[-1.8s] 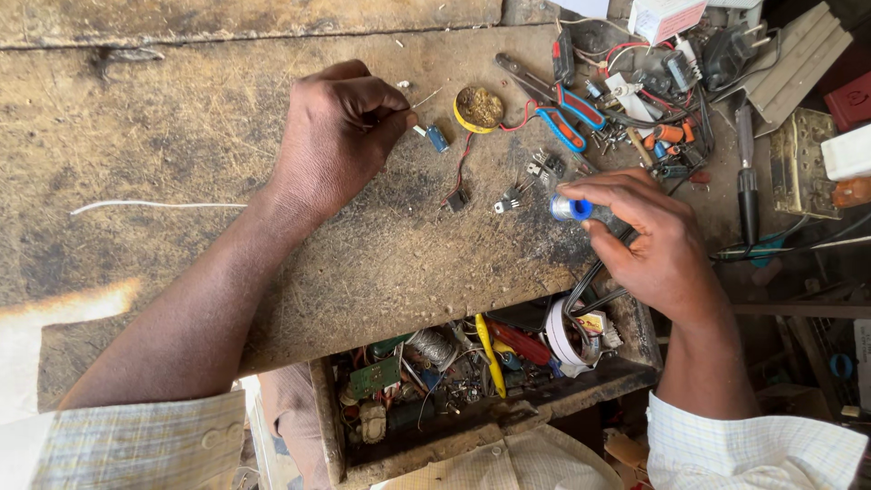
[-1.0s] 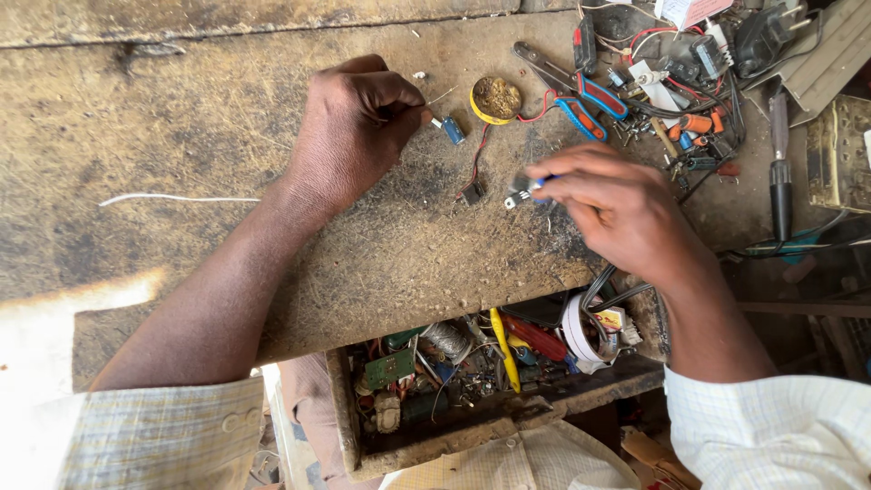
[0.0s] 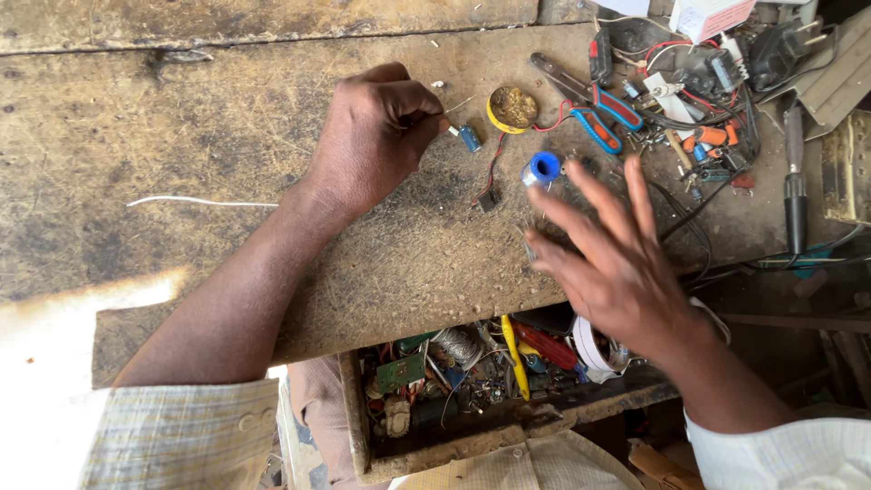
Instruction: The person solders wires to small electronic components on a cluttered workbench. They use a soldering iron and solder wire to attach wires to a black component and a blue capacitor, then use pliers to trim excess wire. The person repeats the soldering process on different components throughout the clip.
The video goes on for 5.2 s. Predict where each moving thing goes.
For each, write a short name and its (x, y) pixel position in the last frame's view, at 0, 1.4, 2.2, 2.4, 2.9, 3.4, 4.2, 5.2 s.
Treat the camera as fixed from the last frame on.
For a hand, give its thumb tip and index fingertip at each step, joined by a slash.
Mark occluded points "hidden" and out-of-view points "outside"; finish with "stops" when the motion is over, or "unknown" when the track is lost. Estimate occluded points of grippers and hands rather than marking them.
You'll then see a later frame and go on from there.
soldering iron with black handle: (795, 184) (795, 184) (795, 184) (798, 186) (850, 226) (680, 292) (659, 279) (653, 220)
black transistor with metal tab: (532, 248) (565, 296) hidden hidden hidden hidden hidden hidden
left hand: (441, 118)/(434, 120) (440, 129)/(434, 128) (432, 123)/(429, 128) (431, 129)/(427, 132) (433, 129)/(430, 130) (436, 129)/(431, 129) (438, 134)/(433, 129) (469, 138)/(468, 130)
right hand: (538, 262)/(533, 244) (568, 309)/(563, 279) (785, 245)/(840, 227) (778, 245)/(804, 237) (846, 267)/(843, 269) (713, 317)/(736, 307) (682, 309)/(706, 296) (679, 252)/(701, 235)

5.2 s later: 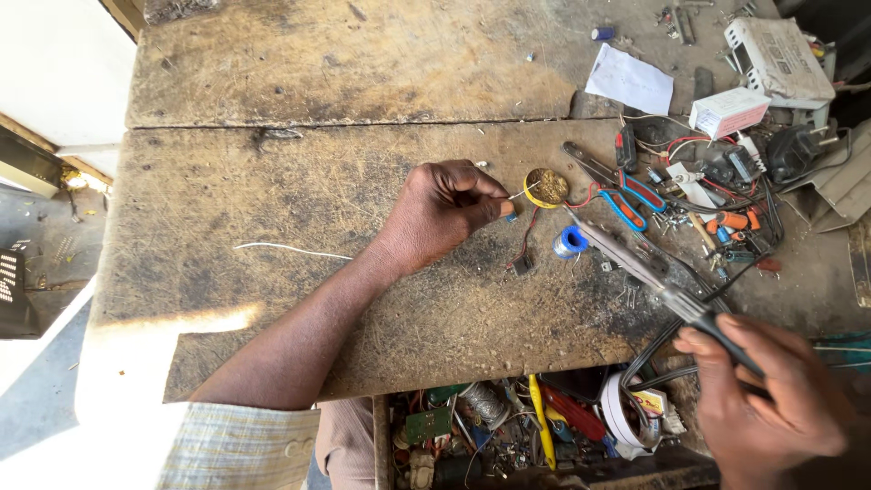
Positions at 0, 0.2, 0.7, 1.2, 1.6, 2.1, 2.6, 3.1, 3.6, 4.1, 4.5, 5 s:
soldering iron with black handle: (675, 298) (646, 290) (636, 286) (638, 284) (637, 284) (637, 286) (639, 284) (640, 281) (637, 283) (627, 289) stops
right hand: (708, 330)/(729, 315) (670, 320)/(694, 310) (655, 316)/(676, 300) (655, 313)/(676, 301) (654, 315)/(677, 300) (652, 316)/(674, 304) (651, 314)/(675, 302) (654, 311)/(681, 299) (653, 314)/(676, 300) (644, 317)/(667, 303) stops

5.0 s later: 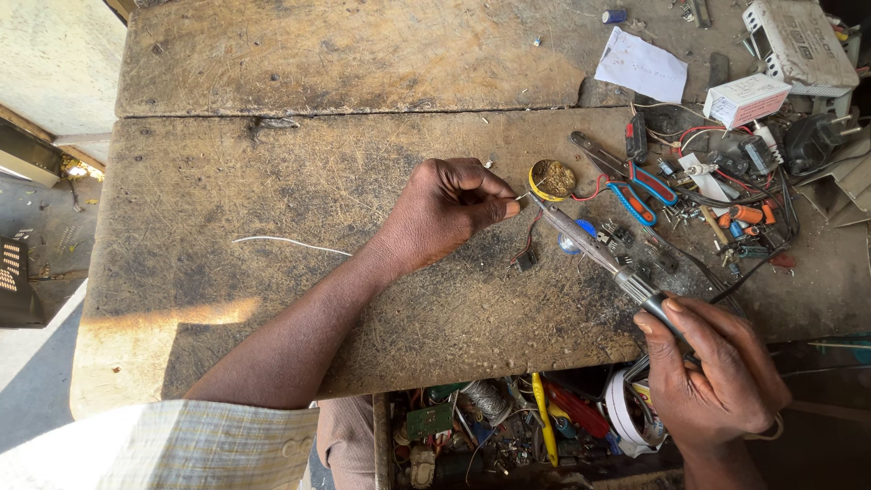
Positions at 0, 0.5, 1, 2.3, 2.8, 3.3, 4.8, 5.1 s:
soldering iron with black handle: (633, 283) (649, 278) (736, 273) (830, 261) stops
round yellow flux tin: (551, 180) (551, 180) (551, 180) (551, 180) (557, 174) (530, 180) (559, 170) (559, 170)
black three-legged transistor: (525, 261) (525, 261) (525, 261) (525, 261) (525, 261) (525, 261) (533, 264) (549, 243)
left hand: (513, 211)/(512, 205) (514, 211)/(512, 205) (511, 207)/(510, 203) (506, 202)/(507, 196) (507, 196)/(504, 192) (505, 196)/(504, 187) (499, 172)/(494, 174) (500, 170)/(498, 175)
right hand: (649, 316)/(674, 300) (660, 307)/(686, 295) (769, 312)/(794, 298) (671, 227)/(704, 187) (549, 207)/(555, 137) (532, 213)/(533, 135) (534, 281)/(529, 261) (548, 258)/(545, 237)

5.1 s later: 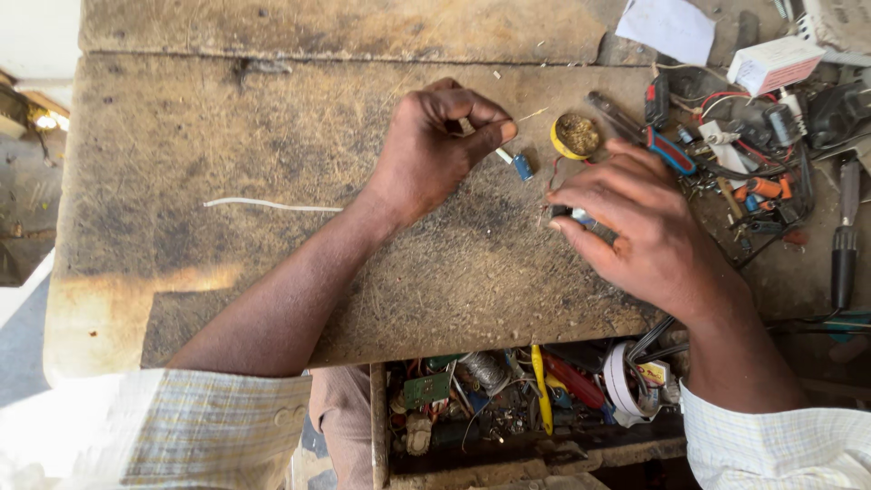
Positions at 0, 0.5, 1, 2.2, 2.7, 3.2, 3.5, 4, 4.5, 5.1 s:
black three-legged transistor: (559, 211) (590, 168) (552, 127) (576, 114) (541, 192) (538, 184) stops
left hand: (509, 130)/(506, 136) (502, 135)/(501, 141) (502, 145)/(502, 149) (494, 142)/(489, 147) (498, 147)/(499, 148) (501, 164)/(502, 159) (506, 169)/(502, 171) (498, 155)/(494, 159) (502, 172)/(487, 175) (499, 161)/(483, 172)
right hand: (555, 227)/(553, 204) (587, 181)/(581, 160) (558, 137)/(556, 117) (580, 118)/(578, 103) (538, 189)/(531, 180) (542, 172)/(539, 147) (531, 180)/(535, 154) (592, 124)/(590, 109) (601, 163)/(579, 134) (589, 159)/(594, 155)

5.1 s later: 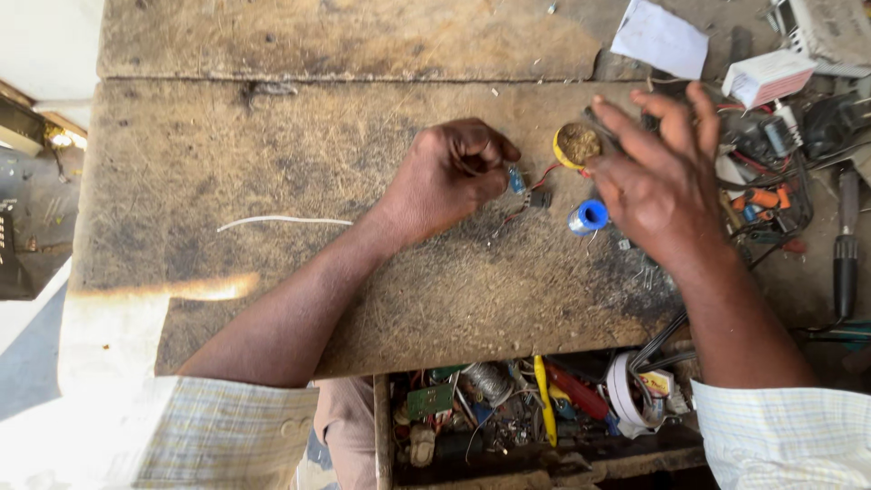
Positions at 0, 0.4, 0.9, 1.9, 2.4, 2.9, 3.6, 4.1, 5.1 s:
soldering iron with black handle: (845, 248) (845, 248) (845, 248) (845, 248) (845, 248) (845, 248) (845, 248) outside (720, 331)
black three-legged transistor: (539, 199) (537, 200) (555, 172) (554, 174) (556, 174) (562, 170) (566, 176) stops
left hand: (499, 175)/(483, 186) (493, 160)/(487, 167) (494, 166)/(494, 171) (504, 186)/(485, 186) stops
right hand: (587, 172)/(593, 168) (547, 217)/(562, 184) (560, 186)/(565, 165) (560, 183)/(559, 164) (564, 179)/(561, 161) (585, 154)/(583, 137) (862, 315)/outside (857, 303)/outside (760, 361)/(782, 351)

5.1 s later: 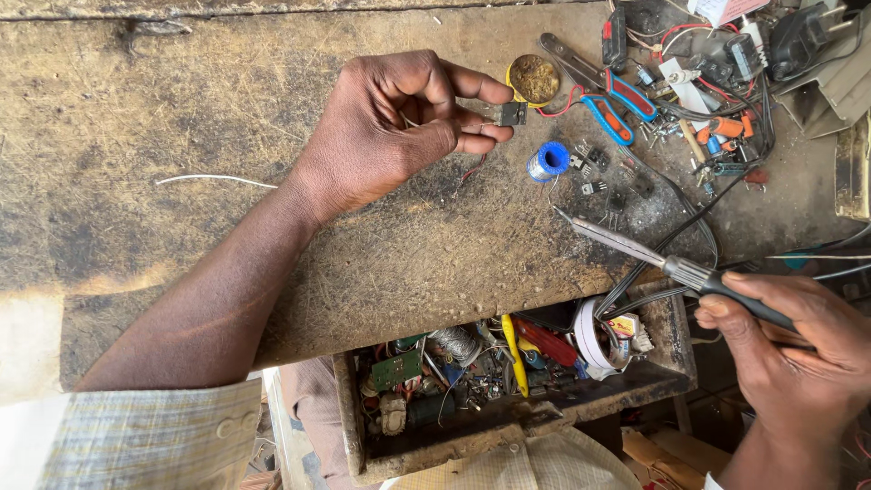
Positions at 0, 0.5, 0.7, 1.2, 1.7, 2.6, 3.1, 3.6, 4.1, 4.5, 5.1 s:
soldering iron with black handle: (685, 272) (674, 266) (681, 262) (661, 236) (636, 230) (623, 235) stops
left hand: (453, 124)/(431, 130) (457, 126)/(434, 129) (458, 127)/(438, 130) (463, 131)/(441, 132) (468, 138)/(448, 137) (473, 144)/(446, 143) (474, 147)/(451, 145) stops
right hand: (718, 291)/(739, 280) (705, 284)/(723, 273) (721, 283)/(733, 272) (692, 266)/(720, 261) (655, 267)/(691, 242) (637, 281)/(661, 248) (630, 276)/(657, 253) (633, 281)/(657, 252) (632, 284)/(660, 252) (632, 289)/(663, 251) (638, 294)/(666, 251)

